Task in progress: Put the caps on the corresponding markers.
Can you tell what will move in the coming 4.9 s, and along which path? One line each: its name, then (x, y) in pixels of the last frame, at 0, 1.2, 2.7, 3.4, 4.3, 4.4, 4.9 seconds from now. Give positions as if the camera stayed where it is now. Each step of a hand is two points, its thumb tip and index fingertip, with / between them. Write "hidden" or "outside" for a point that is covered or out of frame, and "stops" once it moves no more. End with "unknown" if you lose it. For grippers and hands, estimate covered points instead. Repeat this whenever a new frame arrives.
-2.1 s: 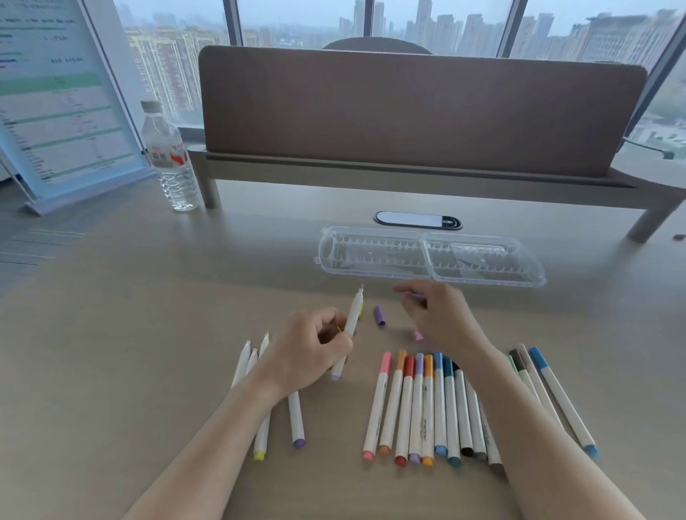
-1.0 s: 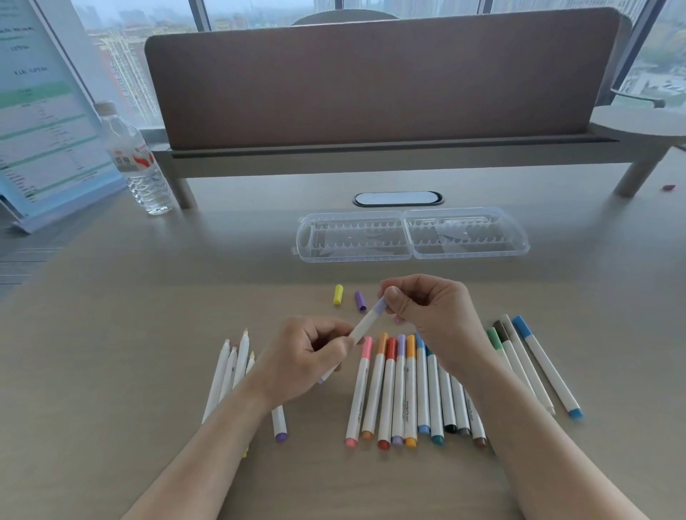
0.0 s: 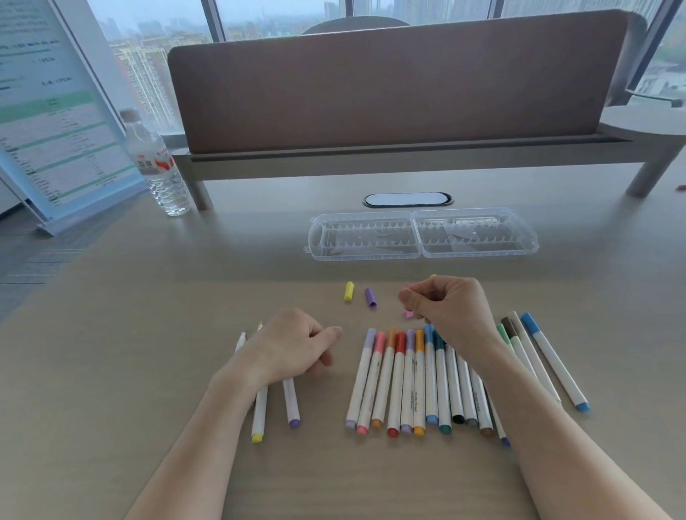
purple marker: (289, 392) (320, 316) (331, 321) (346, 380) stops
lemon yellow marker: (259, 405) (259, 405) (259, 405) (259, 405) (329, 309) (322, 304) (301, 297)
purple cap: (370, 297) (369, 299) (364, 295) (357, 338) stops
left hand: (340, 324)/(327, 363) (317, 304)/(314, 320) (338, 304)/(343, 315) (318, 319)/(299, 346) (319, 291)/(326, 307) (316, 293)/(326, 299) (305, 294)/(313, 293)
right hand: (401, 292)/(405, 295) (372, 287)/(382, 278) (376, 286)/(374, 291) (388, 299)/(390, 306) (439, 280)/(434, 285) (431, 286)/(428, 285) (371, 290)/(346, 290)

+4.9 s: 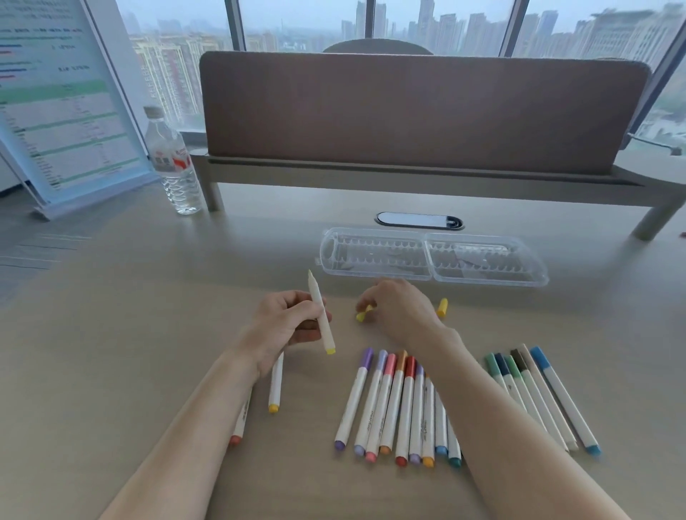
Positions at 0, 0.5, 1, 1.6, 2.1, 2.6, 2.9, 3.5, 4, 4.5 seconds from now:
lemon yellow marker: (320, 312) (336, 323) (343, 333) (357, 329) (361, 338) (332, 363) (354, 381) stops
golden yellow marker: (277, 377) (277, 377) (277, 377) (277, 377) (277, 377) (277, 377) (277, 377) (285, 379) (351, 329) (354, 324)
lemon yellow cap: (363, 313) (407, 348) (399, 316) (393, 315) (387, 329) (350, 331) (367, 342) stops
golden yellow cap: (442, 308) (442, 308) (442, 308) (442, 308) (442, 308) (442, 308) (442, 308) (442, 308) (442, 308) (438, 321)
left hand: (319, 308)/(326, 308) (336, 319)/(337, 320) (345, 329)/(353, 325) (353, 329)/(365, 327) (363, 336)/(372, 339) (344, 349)/(337, 359) (342, 345)/(329, 355) (293, 368)/(261, 382) (341, 321)/(330, 344) (349, 322)/(354, 337)
right hand: (382, 309)/(357, 306) (402, 311)/(393, 314) (401, 315)/(403, 320) (403, 315)/(396, 311) (398, 329)/(394, 328) (442, 299)/(440, 296) (455, 299)/(451, 308) (439, 316)/(434, 317) (474, 310)/(461, 295) (446, 318)/(437, 318)

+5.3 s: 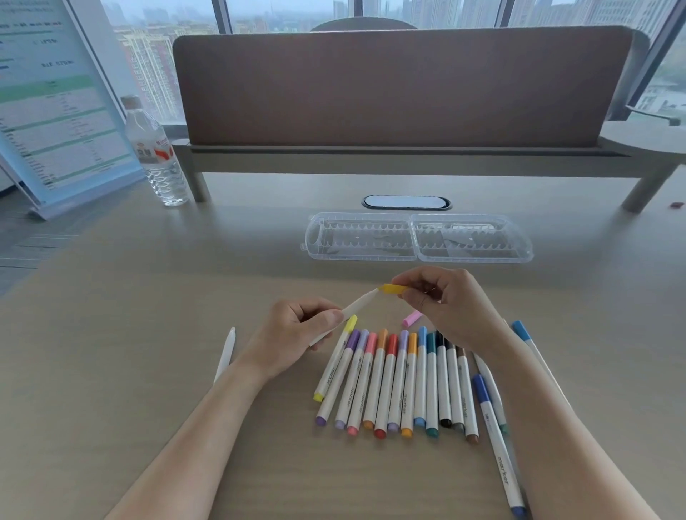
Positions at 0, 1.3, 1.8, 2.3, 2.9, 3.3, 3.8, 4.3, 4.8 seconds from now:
golden yellow marker: (343, 315) (319, 341) (321, 363) stops
orange marker: (229, 398) (229, 398) (229, 398) (265, 352) (349, 302) (344, 295) (340, 303) (353, 309) (354, 312)
golden yellow cap: (392, 288) (341, 317) (337, 324) stops
orange cap: (404, 291) (404, 291) (404, 291) (404, 291) (404, 291) (399, 287) (408, 296) (398, 287) (390, 297)
left hand: (337, 313)/(347, 324) (323, 332)/(310, 351) (257, 310)/(250, 329) (274, 351)/(248, 367) (341, 303)/(348, 318) (345, 294)/(352, 304) (342, 302)/(346, 309) (352, 308)/(359, 312) (356, 310)/(362, 309)
right hand: (406, 293)/(392, 283) (393, 295)/(387, 289) (378, 317)/(372, 311) (386, 315)/(381, 312) (431, 288)/(426, 284) (410, 297)/(397, 286) (412, 300)/(413, 300) (417, 291)/(405, 284) (405, 296)/(396, 289)

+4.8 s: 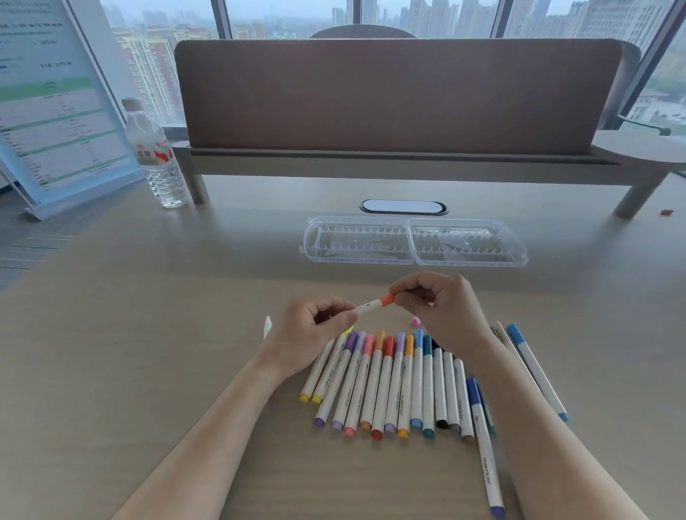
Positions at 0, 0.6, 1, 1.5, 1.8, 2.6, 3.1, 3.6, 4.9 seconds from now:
orange marker: (352, 313) (334, 319) (307, 361) stops
pink marker: (267, 329) (267, 329) (267, 329) (266, 356) (266, 346) (329, 318) (333, 322) (338, 321) (305, 339)
orange cap: (387, 299) (369, 299) (326, 318) stops
pink cap: (416, 322) (416, 322) (416, 322) (416, 322) (414, 321) (377, 307) (371, 307) (365, 313) (316, 318)
left hand: (354, 312)/(359, 311) (344, 311)/(332, 331) (308, 307)/(286, 339) (290, 331)/(264, 331) (286, 319)/(275, 319) (340, 319)/(335, 313) (340, 330)/(345, 319) (343, 329)/(330, 328) (355, 401)/(335, 334)
right hand: (402, 298)/(393, 292) (381, 295)/(376, 288) (400, 290)/(398, 290) (417, 289)/(414, 290) (417, 315)/(419, 309) (386, 309)/(382, 303) (375, 305)/(372, 298) (374, 313)/(369, 307) (436, 300)/(429, 309)

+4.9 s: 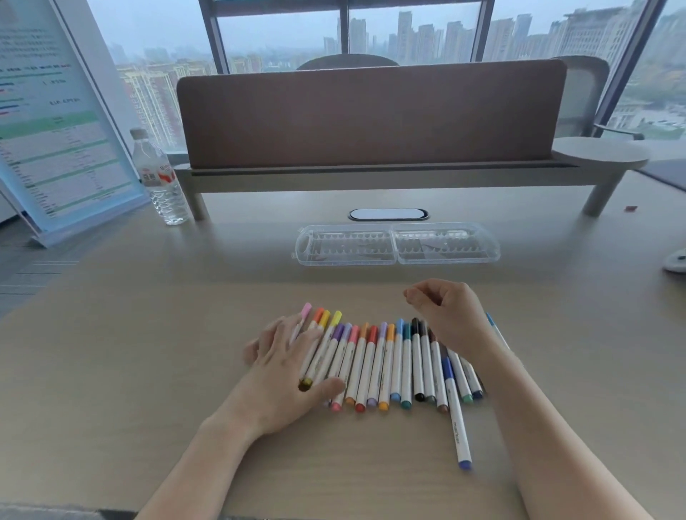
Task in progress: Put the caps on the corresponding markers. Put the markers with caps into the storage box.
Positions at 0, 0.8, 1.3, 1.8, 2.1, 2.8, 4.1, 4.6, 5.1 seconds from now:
clear plastic storage box: (396, 243) (396, 243) (396, 243) (396, 243) (405, 255) (421, 276) (421, 285) stops
purple marker: (327, 362) (339, 358) (343, 340) (336, 354) stops
lemon yellow marker: (322, 350) (331, 344) (335, 323) (326, 350) stops
golden yellow marker: (313, 343) (328, 332) (331, 318) (318, 351) stops
orange marker: (310, 330) (315, 335) (326, 317) (308, 349) stops
pink marker: (296, 328) (305, 328) (318, 315) (296, 359) stops
purple cap: (338, 331) (345, 329) (346, 319) (341, 321) stops
pink cap: (305, 310) (312, 315) (322, 307) (308, 311) stops
gray marker: (427, 362) (427, 362) (430, 357) (441, 363) stops
royal blue marker: (456, 413) (456, 391) (443, 337) (455, 353) stops
coral pink marker: (345, 368) (351, 364) (358, 347) (353, 353) stops
red marker: (367, 369) (372, 361) (376, 341) (369, 352) stops
left hand: (340, 379)/(323, 326) (379, 404)/(348, 322) (393, 378)/(365, 321) (328, 256)/(321, 251) (328, 263)/(332, 265) (316, 301)/(306, 305) (324, 299)/(318, 310) (339, 300)/(335, 307) (329, 301)/(328, 306)
right hand: (411, 290)/(406, 298) (438, 368)/(451, 316) (445, 346)/(456, 320) (426, 266)/(426, 263) (442, 269)/(436, 283) (447, 282)/(439, 288) (464, 300)/(445, 302) (415, 356)/(418, 346) (421, 343)/(442, 352)

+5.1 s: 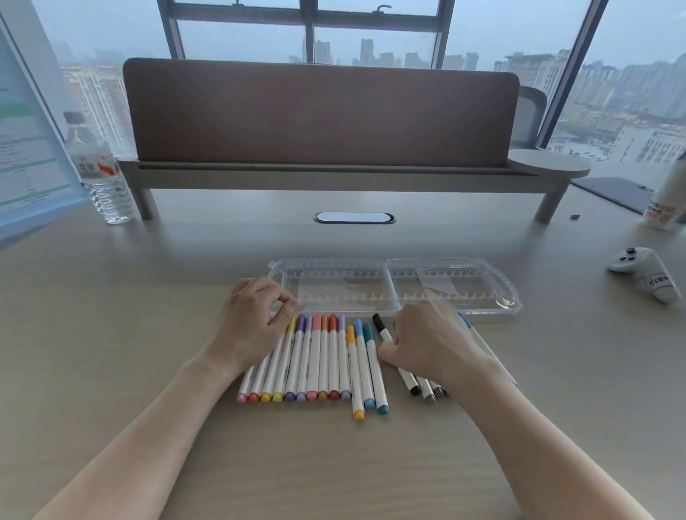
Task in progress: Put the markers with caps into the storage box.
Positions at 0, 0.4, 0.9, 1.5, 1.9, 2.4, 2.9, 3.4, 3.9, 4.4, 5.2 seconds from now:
black marker: (396, 355) (367, 325) (312, 281) (285, 270) (281, 276) (280, 277) (281, 278) (294, 266) stops
gray marker: (423, 386) (423, 386) (423, 386) (423, 386) (423, 386) (423, 386) (423, 386) (423, 386) (423, 386) (406, 370) (380, 352)
left hand: (292, 301)/(292, 307) (317, 268)/(320, 276) (303, 253)/(306, 249) (290, 246)/(292, 243) (290, 258)/(294, 255) (291, 263)/(293, 264) (288, 251)/(293, 254) (349, 279)/(349, 281) (414, 305)/(383, 315) (406, 317)/(372, 321) (381, 291)/(368, 310)
right hand: (391, 343)/(414, 350) (364, 320)/(389, 332) (315, 287)/(321, 290) (273, 285)/(291, 270) (274, 287)/(289, 282) (277, 292)/(287, 301) (311, 284)/(310, 285) (405, 297)/(407, 302) (438, 310)/(441, 318) (436, 312)/(438, 320) (413, 320)/(419, 331)

